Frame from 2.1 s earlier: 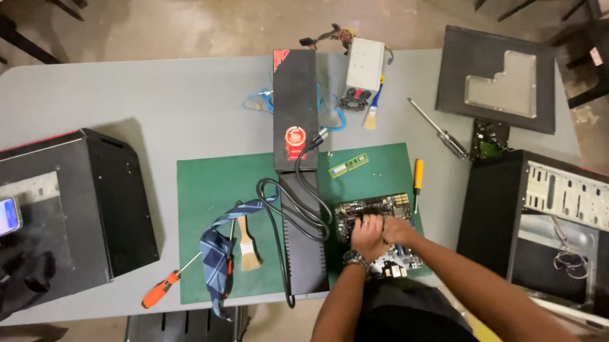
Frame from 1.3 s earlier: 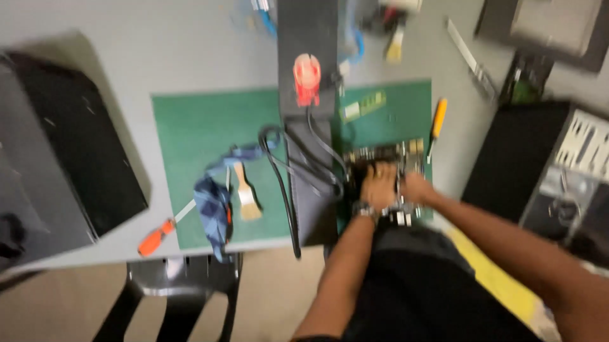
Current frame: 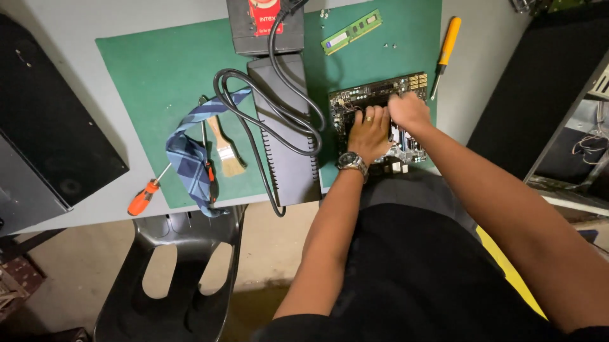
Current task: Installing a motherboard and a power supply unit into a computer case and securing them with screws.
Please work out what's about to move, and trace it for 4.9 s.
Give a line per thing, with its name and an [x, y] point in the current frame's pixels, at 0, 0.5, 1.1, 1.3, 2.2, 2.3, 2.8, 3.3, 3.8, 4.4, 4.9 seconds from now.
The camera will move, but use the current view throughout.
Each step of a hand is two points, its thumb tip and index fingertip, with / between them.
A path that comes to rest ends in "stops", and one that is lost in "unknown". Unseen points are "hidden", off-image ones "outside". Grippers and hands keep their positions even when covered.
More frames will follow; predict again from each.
left hand: [392, 134]/[386, 109] [390, 136]/[385, 108] [391, 135]/[384, 111] [388, 140]/[383, 111] [389, 135]/[385, 110] [390, 137]/[385, 110] [387, 138]/[384, 107] [386, 129]/[387, 106] [385, 133]/[381, 108] [388, 130]/[384, 105] [361, 136]/[347, 131]
right hand: [391, 100]/[393, 116] [393, 114]/[400, 125] [394, 115]/[394, 125] [398, 109]/[397, 121] [394, 132]/[400, 136] [393, 135]/[400, 136] [394, 127]/[401, 135] [393, 125]/[399, 139] [390, 134]/[389, 128] [394, 138]/[388, 143] [400, 126]/[392, 137]

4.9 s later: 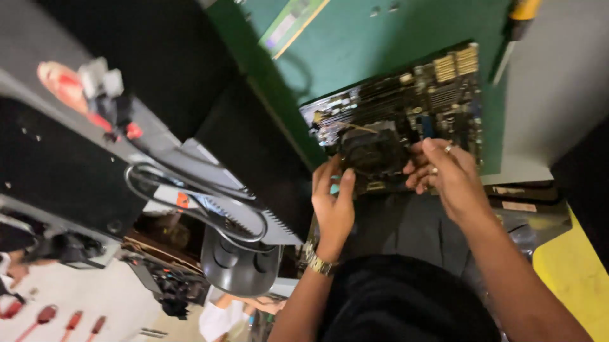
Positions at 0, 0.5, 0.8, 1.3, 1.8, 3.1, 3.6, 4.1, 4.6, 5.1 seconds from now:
black CPU cooler fan: [373, 151] [372, 151] [381, 155] [374, 155] [382, 144] [382, 140] [387, 138] [396, 134] [387, 133] [385, 134]
left hand: [351, 173]/[338, 157] [334, 167]/[335, 153] [341, 161]/[344, 154] [343, 163]/[331, 155] [425, 150]/[417, 143] [421, 154]/[421, 136] [414, 153]/[420, 135] [399, 151]/[408, 124] [403, 158]/[404, 124] [412, 145]/[411, 118]
right hand: [426, 142]/[416, 150] [407, 146]/[410, 151] [419, 152]/[420, 160] [415, 163]/[411, 158] [412, 161]/[406, 155] [396, 160]/[392, 145] [395, 162]/[399, 143] [411, 153]/[416, 132] [405, 146]/[409, 127] [395, 152]/[411, 131]

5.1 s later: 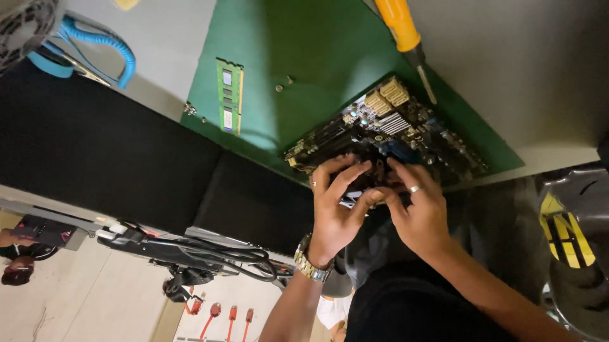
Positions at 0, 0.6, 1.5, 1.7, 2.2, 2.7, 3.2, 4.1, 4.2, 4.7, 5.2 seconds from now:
black CPU cooler fan: [360, 173] [358, 175] [365, 172] [362, 172] [375, 173] stops
left hand: [378, 188]/[365, 163] [386, 188]/[381, 168] [388, 194]/[356, 174] [386, 201]/[353, 186] [390, 187]/[360, 181] [316, 140]/[317, 134] [343, 198]/[328, 185] [319, 213]/[320, 205] [321, 214]/[324, 204] [336, 171]/[332, 158] [340, 178]/[334, 165]
right hand: [381, 185]/[393, 159] [382, 180]/[384, 169] [397, 195]/[386, 182] [383, 192]/[387, 182] [382, 143]/[401, 130] [352, 163]/[356, 139] [332, 173]/[308, 165] [329, 202]/[319, 190] [330, 191]/[322, 183] [331, 156]/[329, 149] [332, 145]/[331, 139]

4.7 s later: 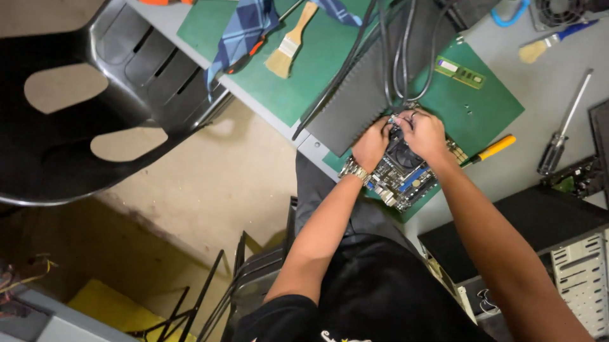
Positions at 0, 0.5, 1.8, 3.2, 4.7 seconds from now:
green RAM stick: [459, 72] [459, 72] [459, 72] [446, 71] [419, 131]
left hand: [390, 124]/[391, 119] [391, 129]/[392, 121] [389, 120]/[375, 123] [406, 116]/[396, 112] [389, 150]/[401, 137]
right hand: [399, 119]/[400, 116] [398, 117]/[402, 116] [398, 126]/[400, 122] [447, 85]/[467, 60] [429, 142]/[430, 137]

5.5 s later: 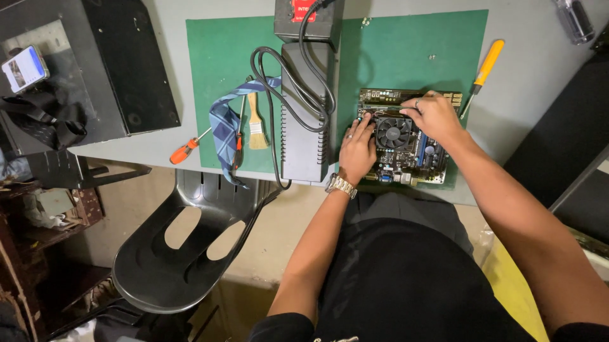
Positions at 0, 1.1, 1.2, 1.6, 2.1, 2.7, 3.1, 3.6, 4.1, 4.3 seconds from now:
green RAM stick: [392, 107] [392, 108] [392, 108] [397, 104] [397, 105] [401, 105] [399, 106] [398, 106] [406, 105] outside
left hand: [373, 140]/[374, 123] [372, 136]/[375, 122] [369, 126]/[374, 116] [373, 110]/[376, 107] [368, 110]/[373, 110] [374, 112]/[374, 116] [374, 113]/[373, 115] [374, 107]/[372, 110] [368, 110]/[375, 102] [380, 131]/[344, 129]
right hand: [404, 109]/[401, 105] [404, 111]/[402, 108] [405, 110]/[403, 108] [410, 110]/[407, 101] [419, 112]/[420, 110] [419, 106]/[428, 116] [415, 110]/[422, 118] [412, 106]/[415, 113] [412, 113]/[415, 106] [448, 146]/[459, 150]

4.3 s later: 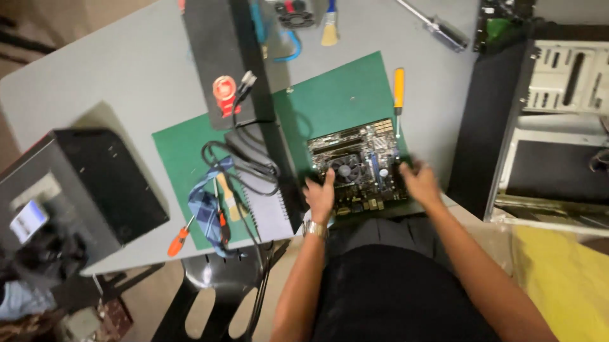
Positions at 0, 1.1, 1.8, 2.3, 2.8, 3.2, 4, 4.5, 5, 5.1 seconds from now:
black motherboard: [358, 169] [372, 186] outside outside outside [585, 166] [586, 161] [582, 166] [565, 164] [556, 166]
left hand: [334, 170]/[307, 177] [365, 202]/[356, 215] [570, 187]/[562, 175] outside outside/[545, 151] [532, 164]/[511, 156] [563, 159]/[533, 147] [584, 157]/[504, 135] [542, 159]/[512, 145] [536, 161]/[508, 147]
right hand: [400, 162]/[414, 160] [392, 174]/[400, 173] outside outside outside outside outside outside outside outside

